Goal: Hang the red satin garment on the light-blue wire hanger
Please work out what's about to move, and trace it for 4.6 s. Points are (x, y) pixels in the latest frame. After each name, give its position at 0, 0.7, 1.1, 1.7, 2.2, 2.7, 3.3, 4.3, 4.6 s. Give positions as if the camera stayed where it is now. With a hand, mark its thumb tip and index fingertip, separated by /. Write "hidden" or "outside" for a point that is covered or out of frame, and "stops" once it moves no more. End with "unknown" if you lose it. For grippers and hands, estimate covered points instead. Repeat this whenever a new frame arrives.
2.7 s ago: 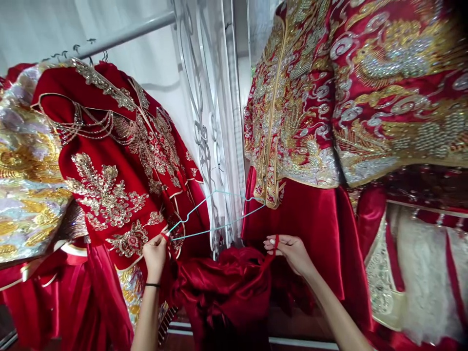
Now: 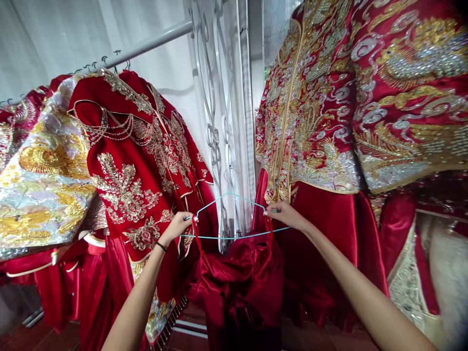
red satin dress: (238, 292) (241, 293) (241, 304) (242, 310) (243, 313) (246, 310) (241, 304) (232, 296) (233, 294)
left hand: (199, 219)/(194, 226) (178, 235)/(178, 231) (195, 273)/(192, 277) (192, 274)/(190, 280) (189, 278)/(186, 279) (182, 270)/(181, 268) (175, 238)/(175, 237) (177, 220)/(176, 219) unknown
right hand: (263, 213)/(271, 219) (284, 232)/(278, 226) (272, 248)/(269, 249) (276, 257)/(277, 262) (283, 251)/(289, 254) (283, 243)/(286, 245) (287, 227)/(291, 231) unknown

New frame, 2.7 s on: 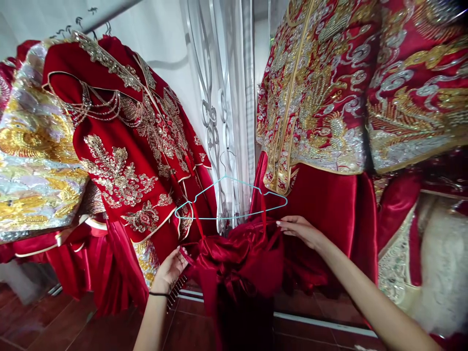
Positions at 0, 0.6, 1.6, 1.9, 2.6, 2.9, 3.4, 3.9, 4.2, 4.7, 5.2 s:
red satin dress: (240, 283) (236, 278) (228, 272) (228, 269) (233, 273) (233, 273) (237, 275) (234, 274) (235, 272) (233, 279) (236, 283)
left hand: (181, 250)/(180, 248) (173, 221)/(173, 220) (173, 204)/(173, 203) unknown
right hand: (278, 223)/(280, 226) (283, 209)/(287, 212) unknown

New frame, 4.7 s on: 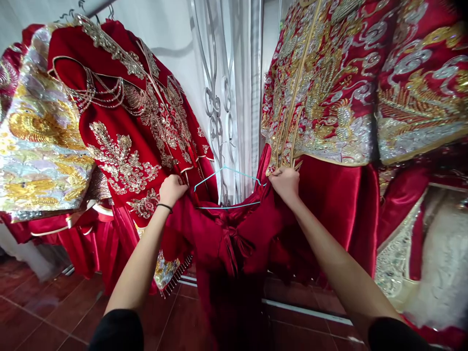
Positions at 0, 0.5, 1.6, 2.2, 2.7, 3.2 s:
light-blue wire hanger: (227, 189) (228, 191) (227, 188) (228, 190) (225, 191) (207, 186)
left hand: (185, 188)/(183, 187) (197, 198)/(196, 195) (196, 195)/(188, 192) (184, 197)/(185, 202) (171, 198)/(169, 203) (192, 222)/(190, 227)
right hand: (272, 177)/(271, 177) (263, 194)/(262, 190) (256, 187)/(266, 180) (270, 186)/(265, 185) (275, 187)/(272, 189) (269, 221)/(263, 213)

